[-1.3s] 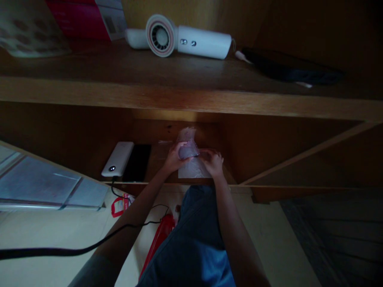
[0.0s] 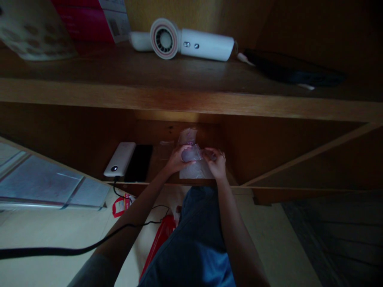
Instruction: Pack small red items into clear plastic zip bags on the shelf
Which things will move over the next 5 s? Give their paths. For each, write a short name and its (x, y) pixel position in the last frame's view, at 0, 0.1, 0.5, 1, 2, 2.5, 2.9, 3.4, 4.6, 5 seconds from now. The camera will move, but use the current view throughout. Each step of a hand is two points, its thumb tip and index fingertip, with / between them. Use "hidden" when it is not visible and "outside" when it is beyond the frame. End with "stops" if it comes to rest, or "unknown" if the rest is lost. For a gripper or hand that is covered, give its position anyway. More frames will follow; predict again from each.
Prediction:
clear plastic zip bag: (190, 155) (191, 155) (189, 154) (189, 156) (179, 152) (182, 154) (186, 157) (187, 159) (185, 163) (187, 159)
left hand: (195, 162)/(192, 148) (195, 163)/(192, 148) (194, 161)/(191, 146) (187, 151)/(186, 144) (174, 142)/(173, 145) (178, 145)/(177, 146) (182, 149)/(180, 149) (185, 152)/(185, 152) (187, 156)/(186, 157) (188, 155)/(186, 155)
right hand: (205, 154)/(204, 149) (205, 153)/(203, 149) (200, 155)/(200, 150) (200, 155)/(198, 158) (192, 161)/(191, 158) (190, 159)/(188, 156) (195, 152)/(194, 158) (194, 151)/(194, 159) (189, 155)/(187, 161) (191, 152)/(189, 159)

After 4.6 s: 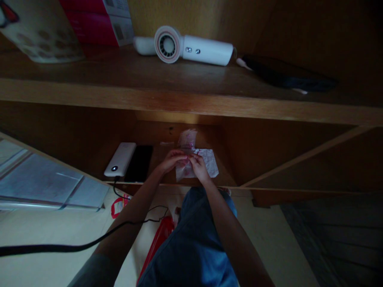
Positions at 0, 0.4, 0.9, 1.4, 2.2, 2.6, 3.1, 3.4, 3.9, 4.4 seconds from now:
clear plastic zip bag: (185, 163) (187, 159) (182, 149) (183, 149) (188, 140) stops
left hand: (187, 157)/(186, 158) (188, 156)/(186, 156) (176, 144)/(176, 142) (179, 146)/(176, 140) (179, 147)/(176, 144) (179, 147)/(176, 144) (179, 147)/(177, 145) (176, 147)/(175, 145) (171, 160)/(170, 157) (163, 149)/(163, 150)
right hand: (189, 156)/(187, 162) (191, 152)/(189, 159) (191, 157)/(191, 155) (193, 154)/(191, 154) (199, 144)/(198, 145) (205, 143)/(203, 144) (201, 148)/(201, 146) (211, 148)/(208, 145) (207, 150)/(205, 148) (192, 155)/(189, 152)

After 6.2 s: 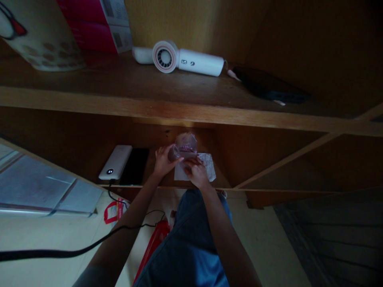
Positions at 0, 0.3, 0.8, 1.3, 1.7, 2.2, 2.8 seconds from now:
left hand: (181, 158)/(175, 146) (184, 162)/(178, 148) (185, 164)/(181, 151) (187, 167)/(185, 154) stops
right hand: (186, 168)/(183, 163) (185, 169)/(182, 163) (201, 158)/(198, 155) (200, 156)/(199, 155) (200, 156)/(199, 156) (198, 156)/(196, 156) (187, 159)/(186, 160)

